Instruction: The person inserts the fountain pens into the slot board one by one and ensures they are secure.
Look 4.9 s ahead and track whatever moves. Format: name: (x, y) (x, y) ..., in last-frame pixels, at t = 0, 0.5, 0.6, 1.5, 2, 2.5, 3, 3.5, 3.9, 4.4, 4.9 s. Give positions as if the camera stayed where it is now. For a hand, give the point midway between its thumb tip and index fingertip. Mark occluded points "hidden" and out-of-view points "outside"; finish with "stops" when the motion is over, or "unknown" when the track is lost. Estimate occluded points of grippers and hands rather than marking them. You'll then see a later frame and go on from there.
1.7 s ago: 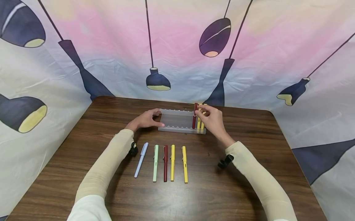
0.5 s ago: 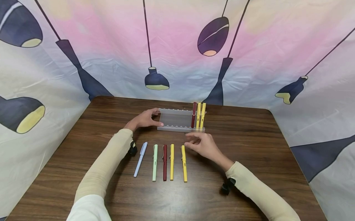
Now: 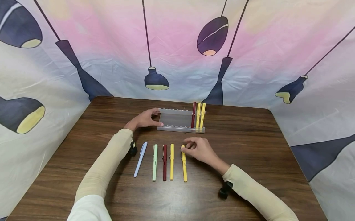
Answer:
yellow fountain pen: (184, 163) (184, 163) (184, 163) (185, 163) (185, 163) (186, 163) (185, 159) (186, 152) (187, 145) (188, 135) (190, 125)
right hand: (178, 147) (176, 149) (175, 149) (175, 150) (176, 150) (177, 149) (178, 145) (180, 138) (182, 131) (186, 121) (187, 112)

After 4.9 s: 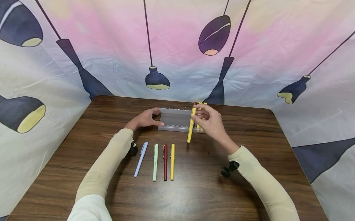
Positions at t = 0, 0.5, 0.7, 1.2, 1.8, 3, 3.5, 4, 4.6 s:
yellow fountain pen: (191, 125) (192, 118) (193, 115) (193, 113) (192, 114) stops
right hand: (188, 112) (189, 106) (190, 104) (190, 102) (189, 104) stops

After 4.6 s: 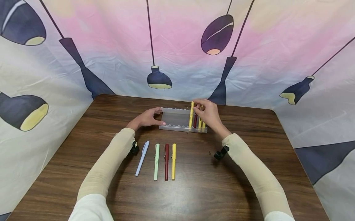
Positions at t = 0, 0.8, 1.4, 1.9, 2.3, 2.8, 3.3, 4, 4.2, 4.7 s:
right hand: (188, 104) (179, 124) (170, 139) (167, 146) (167, 146) (166, 148) (167, 148) stops

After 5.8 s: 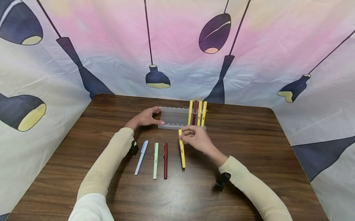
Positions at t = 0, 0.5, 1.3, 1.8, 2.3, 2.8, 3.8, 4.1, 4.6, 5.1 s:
yellow fountain pen: (182, 149) (184, 139) (187, 123) (188, 116) (188, 111) (187, 112) (186, 115) stops
right hand: (175, 134) (179, 125) (183, 111) (185, 105) (186, 100) (185, 102) (182, 107) (181, 106) stops

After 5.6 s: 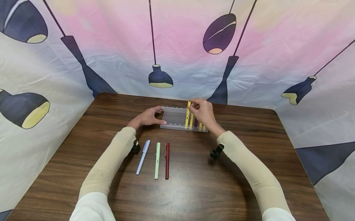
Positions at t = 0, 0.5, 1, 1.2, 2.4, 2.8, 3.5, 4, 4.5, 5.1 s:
right hand: (184, 103) (185, 104) (185, 108) (182, 113) (162, 140) (160, 145) (159, 148) stops

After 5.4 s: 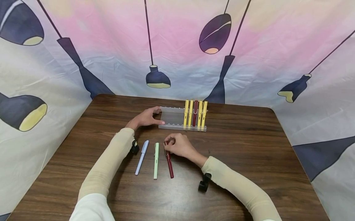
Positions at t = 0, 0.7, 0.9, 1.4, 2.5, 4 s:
dark red fountain pen: (169, 160) (170, 157) (170, 155) (171, 149) (178, 120) (182, 111)
right hand: (160, 146) (161, 142) (162, 139) (164, 132) (174, 107) (178, 100)

